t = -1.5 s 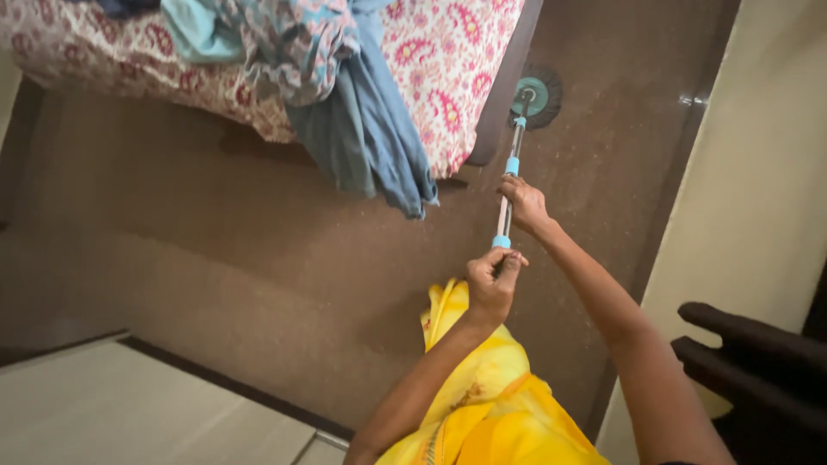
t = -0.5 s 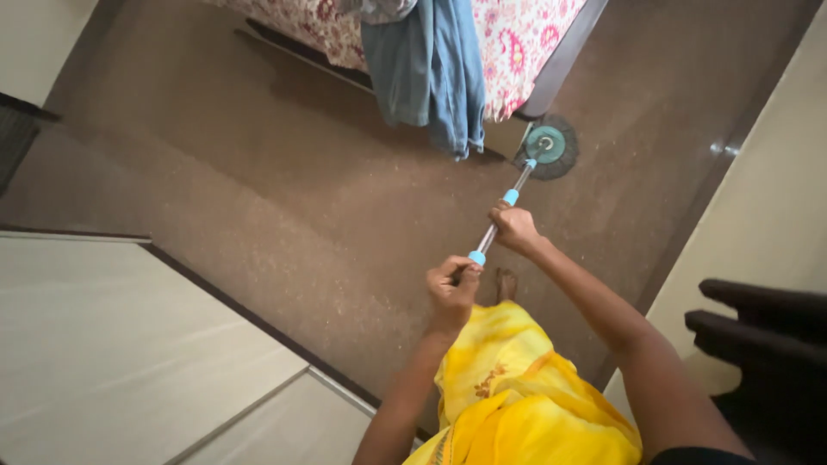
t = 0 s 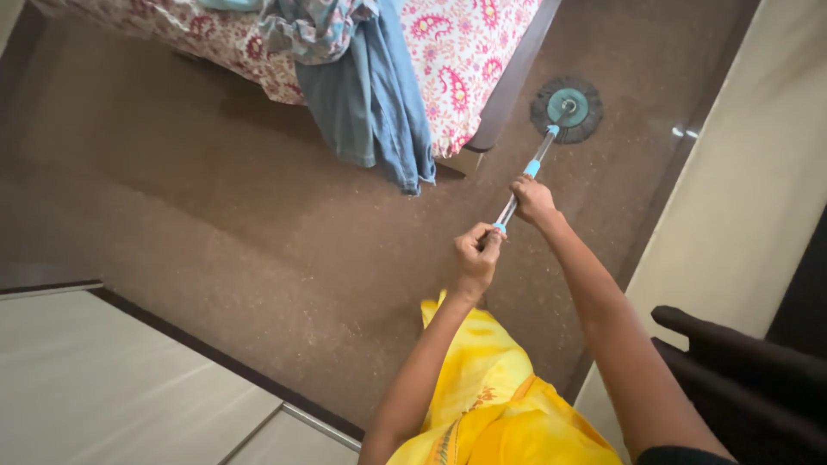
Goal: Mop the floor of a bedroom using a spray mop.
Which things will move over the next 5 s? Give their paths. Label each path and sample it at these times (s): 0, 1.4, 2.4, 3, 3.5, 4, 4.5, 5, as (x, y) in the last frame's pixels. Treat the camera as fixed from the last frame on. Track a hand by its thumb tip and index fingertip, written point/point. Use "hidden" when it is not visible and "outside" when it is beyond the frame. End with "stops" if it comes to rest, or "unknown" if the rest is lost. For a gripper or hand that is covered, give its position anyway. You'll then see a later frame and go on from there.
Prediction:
teal round-head mop with metal handle: (532, 168) (435, 272) (538, 227) (342, 291) (331, 256) (438, 265) (473, 354) (384, 417)
left hand: (495, 233)/(500, 238) (376, 355)/(378, 360) (465, 241)/(464, 252) (216, 326)/(223, 334) (197, 282)/(207, 296) (342, 267)/(344, 280) (411, 328)/(403, 345) (319, 402)/(313, 410)
right hand: (513, 201)/(513, 194) (426, 282)/(430, 278) (507, 243)/(512, 238) (334, 289)/(337, 279) (331, 257)/(329, 252) (425, 260)/(426, 251) (462, 321)/(465, 319) (396, 373)/(400, 376)

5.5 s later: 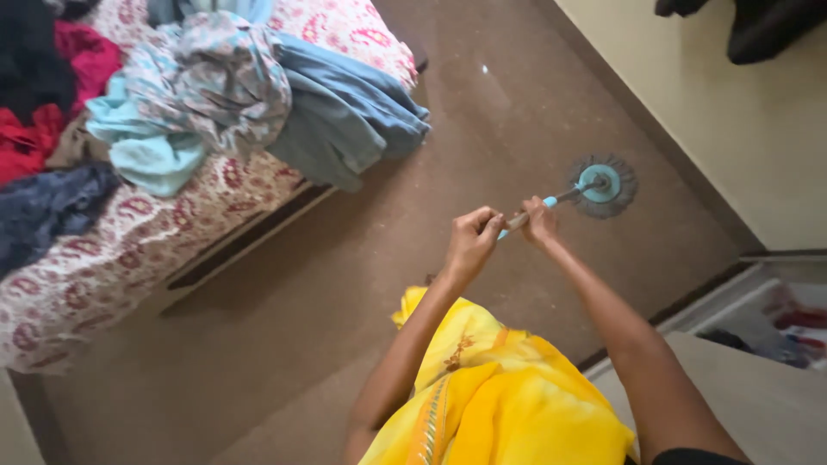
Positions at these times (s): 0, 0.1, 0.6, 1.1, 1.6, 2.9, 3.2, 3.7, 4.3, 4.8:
teal round-head mop with metal handle: (550, 201) (527, 192) (407, 168) (270, 240) (263, 251) (559, 344) (528, 383) (401, 443) (430, 360) (382, 261)
left hand: (500, 218)/(502, 225) (470, 207)/(473, 214) (338, 205)/(347, 212) (164, 306)/(173, 310) (150, 311)/(155, 317) (500, 374)/(497, 376) (465, 413)/(463, 415) (317, 461)/outside (339, 408)/(339, 409) (291, 319)/(293, 324)
right hand: (516, 214)/(524, 215) (496, 208)/(503, 208) (403, 206)/(403, 198) (284, 264)/(283, 257) (278, 271)/(276, 265) (529, 329)/(532, 331) (501, 364)/(504, 366) (390, 389)/(402, 400) (418, 339)/(426, 343) (379, 276)/(382, 272)

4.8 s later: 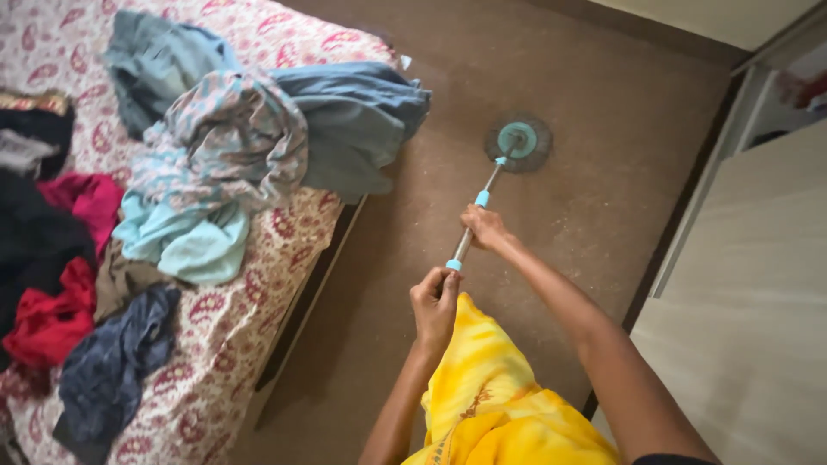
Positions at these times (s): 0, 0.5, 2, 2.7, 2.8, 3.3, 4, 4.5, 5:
teal round-head mop with metal handle: (482, 199) (348, 292) (492, 279) (417, 345) (384, 361) (293, 436) (443, 410) (562, 446) outside
left hand: (454, 274)/(457, 279) (314, 393)/(320, 396) (448, 342)/(454, 352) (341, 449)/(348, 456) outside outside outside outside outside
right hand: (469, 234)/(470, 228) (362, 310)/(358, 305) (484, 286)/(482, 284) (413, 339)/(412, 339) (382, 354)/(384, 355) (302, 426)/(302, 421) (438, 387)/(438, 385) (535, 419)/(539, 418) (497, 464)/outside

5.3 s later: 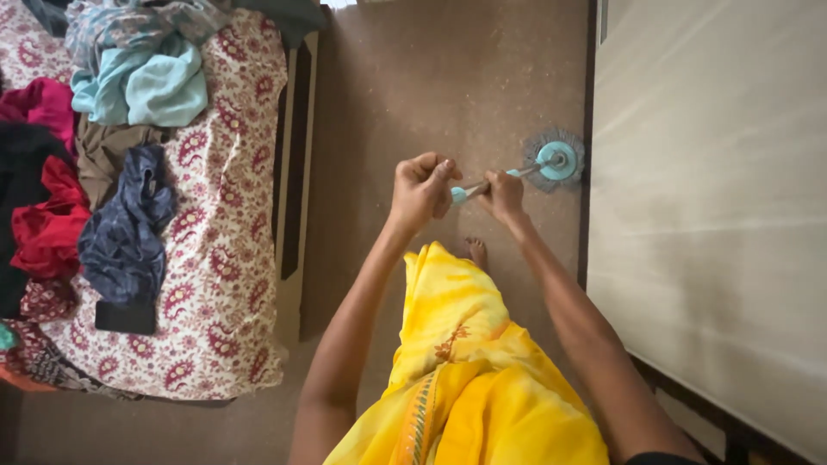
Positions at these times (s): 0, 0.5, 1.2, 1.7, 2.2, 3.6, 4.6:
teal round-head mop with metal handle: (514, 173) (485, 178) (371, 40) (287, 97) (268, 269) (352, 127) (283, 321)
left hand: (450, 162)/(456, 180) (452, 220)/(451, 220) (349, 90)/(353, 94) (285, 154)/(291, 155) (253, 356)/(261, 355) (319, 186)/(329, 189) (226, 443)/(237, 439)
right hand: (479, 187)/(488, 187) (470, 198)/(476, 197) (387, 92)/(379, 88) (320, 138)/(314, 136) (306, 290)/(300, 285) (374, 161)/(368, 157) (308, 331)/(301, 329)

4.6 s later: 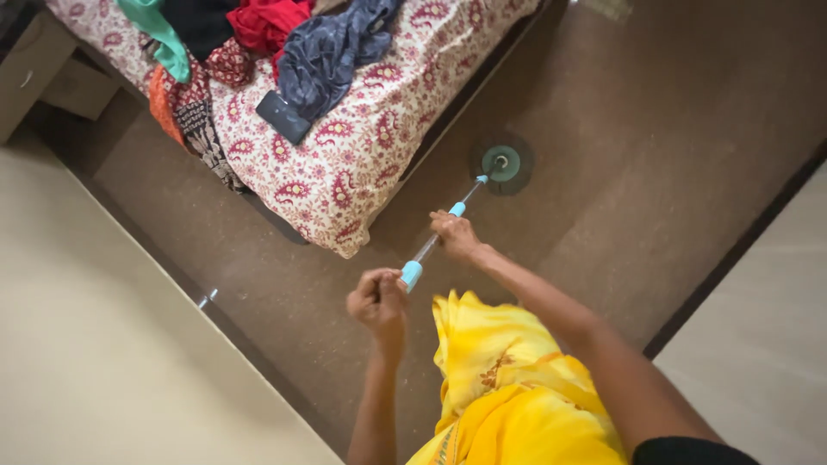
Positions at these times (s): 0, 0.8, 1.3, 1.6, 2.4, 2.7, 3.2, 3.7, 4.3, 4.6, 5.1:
teal round-head mop with metal handle: (457, 209) (613, 135) (603, 174) (551, 220) (506, 248) (576, 206) (667, 209) (598, 278) (536, 315) (584, 269) (699, 239)
left hand: (389, 270)/(396, 274) (564, 173)/(566, 177) (558, 209)/(561, 213) (507, 271)/(509, 275) (438, 306)/(443, 307) (537, 263)/(541, 264) (630, 257)/(632, 264) (565, 341)/(562, 343) (480, 387)/(486, 392) (521, 322)/(525, 327) (648, 281)/(644, 287)
right hand: (440, 235)/(438, 229) (582, 171)/(580, 167) (567, 201)/(566, 201) (519, 241)/(518, 236) (483, 259)/(481, 256) (549, 231)/(548, 226) (622, 236)/(624, 230) (552, 283)/(554, 280) (510, 308)/(508, 307) (546, 275)/(545, 272) (644, 254)/(644, 250)

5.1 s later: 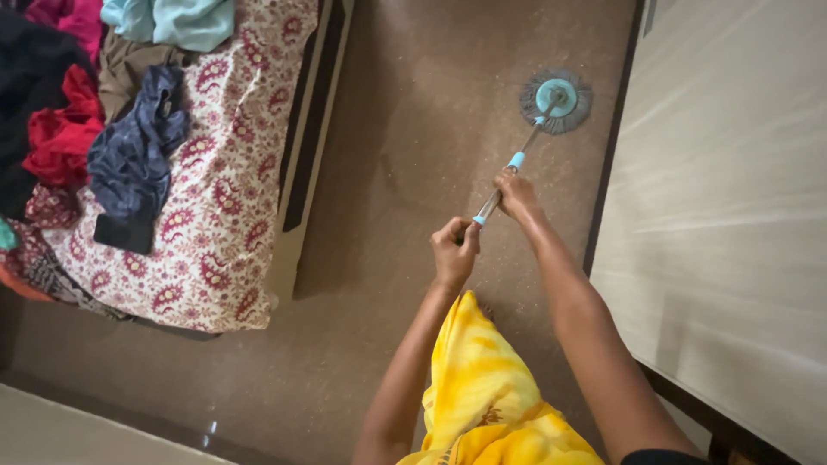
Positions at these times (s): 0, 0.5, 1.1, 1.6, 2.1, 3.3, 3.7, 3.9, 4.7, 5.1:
teal round-head mop with metal handle: (517, 160) (535, 228) (506, 402) (481, 354) (399, 229) (256, 437) outside outside (333, 371) (401, 334)
left hand: (474, 224)/(475, 231) (473, 275)/(474, 285) (414, 397)/(415, 404) (388, 387)/(385, 390) (320, 292)/(322, 299) outside outside outside outside (302, 427)/(316, 431)
right hand: (500, 191)/(498, 187) (504, 237)/(506, 237) (462, 332)/(469, 337) (437, 316)/(436, 310) (388, 243)/(380, 236) (304, 423)/(288, 425) outside outside (346, 362)/(345, 356) (393, 323)/(395, 320)

